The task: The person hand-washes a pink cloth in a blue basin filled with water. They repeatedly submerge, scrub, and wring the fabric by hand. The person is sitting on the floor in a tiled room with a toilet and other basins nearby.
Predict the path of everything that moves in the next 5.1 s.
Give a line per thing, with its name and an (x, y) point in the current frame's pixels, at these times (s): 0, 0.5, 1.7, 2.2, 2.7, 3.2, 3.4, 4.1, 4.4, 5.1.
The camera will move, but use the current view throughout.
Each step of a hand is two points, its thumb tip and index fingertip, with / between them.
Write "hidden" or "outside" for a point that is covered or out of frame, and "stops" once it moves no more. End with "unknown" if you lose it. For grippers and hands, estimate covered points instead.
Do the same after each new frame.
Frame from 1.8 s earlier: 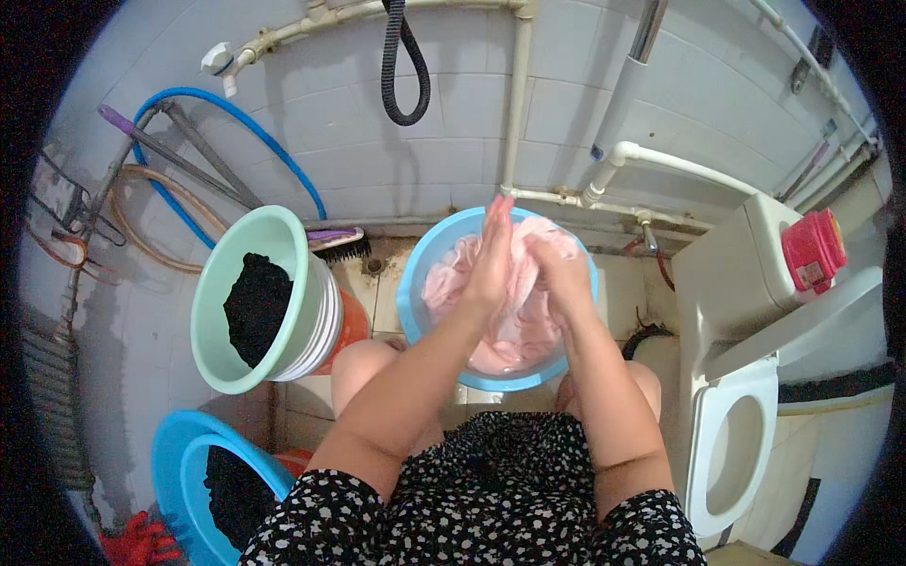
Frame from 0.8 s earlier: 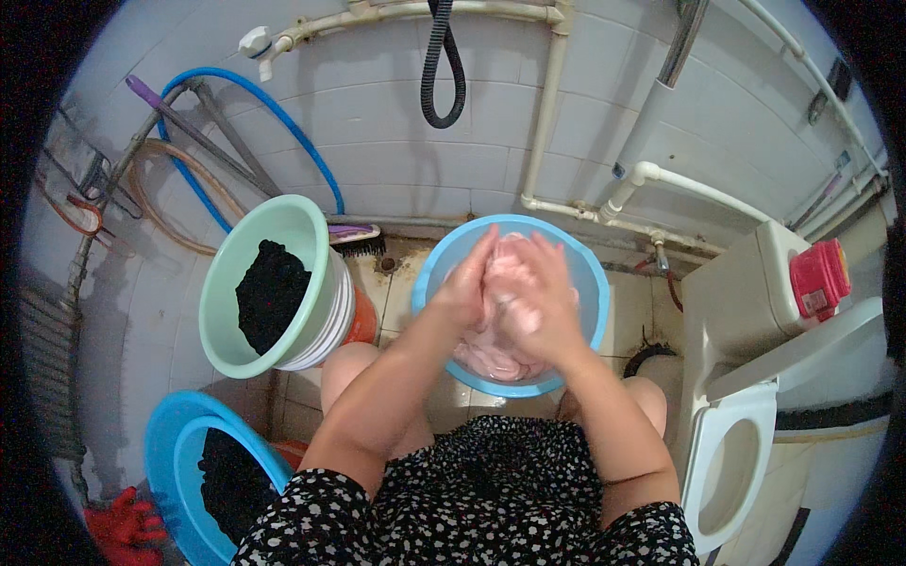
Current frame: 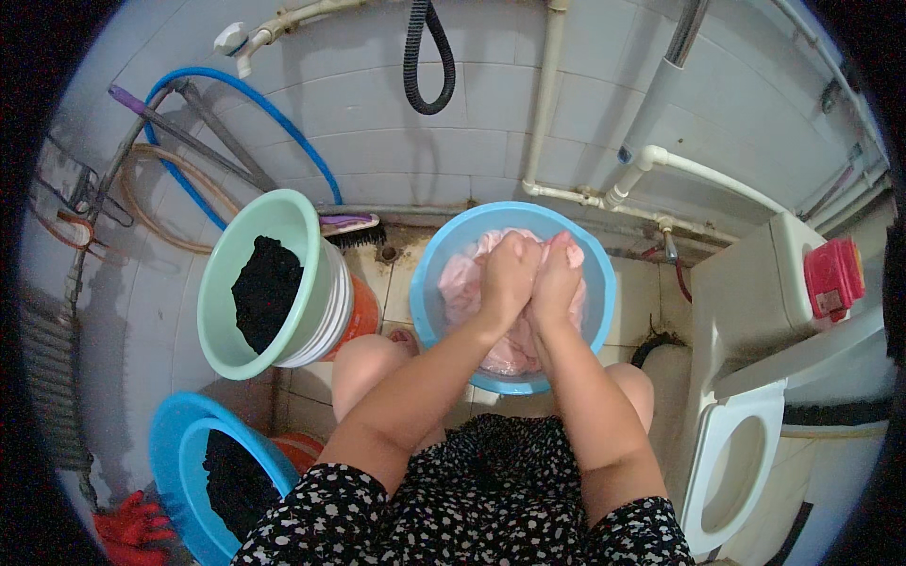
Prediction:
pink towel: (510, 300) (531, 294) (523, 240) (511, 276) (517, 266) (513, 282) (518, 286) stops
left hand: (533, 242)/(528, 248) (542, 272)/(527, 242) (469, 184)/(456, 154) (481, 208)/(500, 205) (487, 200)/(514, 202) (489, 205)/(514, 210) (485, 205)/(511, 208) (499, 218)/(511, 216) (507, 221)/(513, 216) (501, 219)/(501, 213)
right hand: (563, 232)/(545, 239) (613, 208)/(586, 205) (590, 234)/(613, 197) (516, 289)/(536, 245) (505, 263)/(539, 232) (522, 261)/(521, 268) (545, 254)/(555, 239) (562, 242)/(555, 246) (554, 243)/(549, 258) (553, 246)/(548, 255)

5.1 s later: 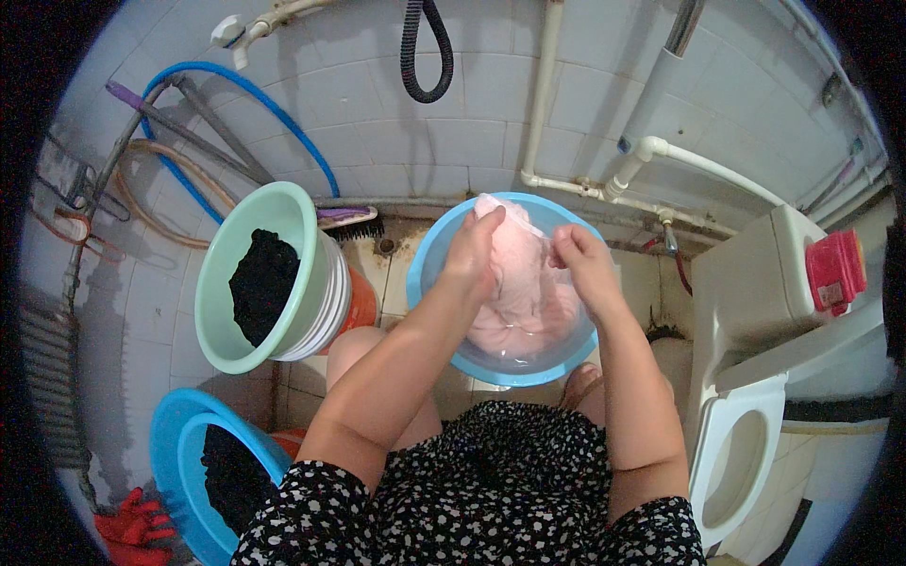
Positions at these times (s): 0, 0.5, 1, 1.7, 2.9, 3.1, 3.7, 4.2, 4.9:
left hand: (499, 209)/(499, 204) (497, 204)/(510, 204) (494, 213)/(537, 211) (480, 193)/(506, 201) (522, 233)/(542, 227) (499, 225)/(532, 217) (566, 268)/(559, 213) (538, 245)/(527, 193) (556, 236)/(548, 232)
right hand: (551, 236)/(546, 245) (544, 242)/(539, 241) (579, 210)/(536, 222) (603, 220)/(584, 219) (536, 221)/(542, 194) (490, 257)/(496, 221) (600, 189)/(590, 185) (555, 223)/(550, 207) (576, 224)/(550, 225)

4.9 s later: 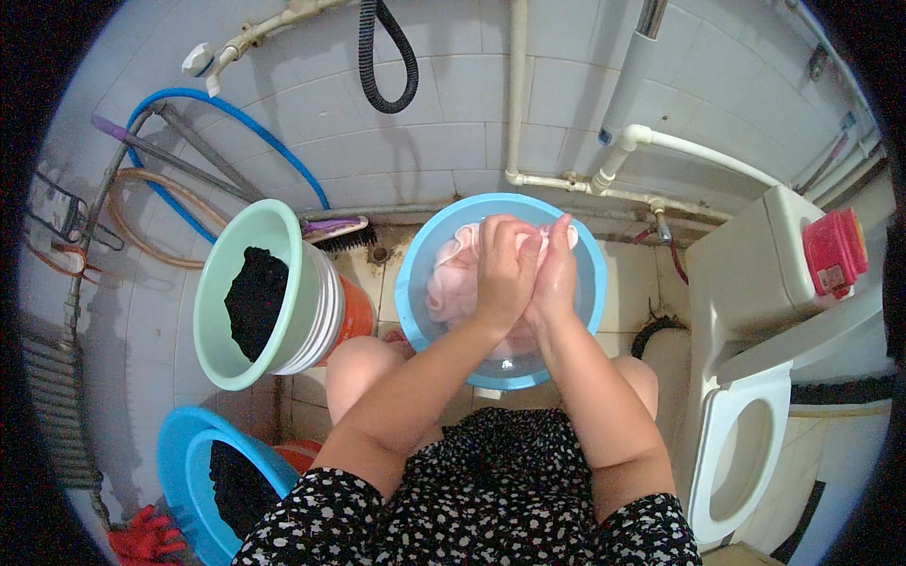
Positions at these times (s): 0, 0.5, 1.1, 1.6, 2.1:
pink towel: (495, 283) (507, 288) (541, 223) (510, 212) (496, 260)
left hand: (537, 237)/(530, 232) (547, 245)/(528, 215) (529, 43)/(532, 35) outside (431, 195)/(470, 180)
right hand: (560, 221)/(534, 224) (575, 207)/(546, 214) (519, 322)/(562, 214) (487, 295)/(493, 245) (518, 266)/(556, 197)

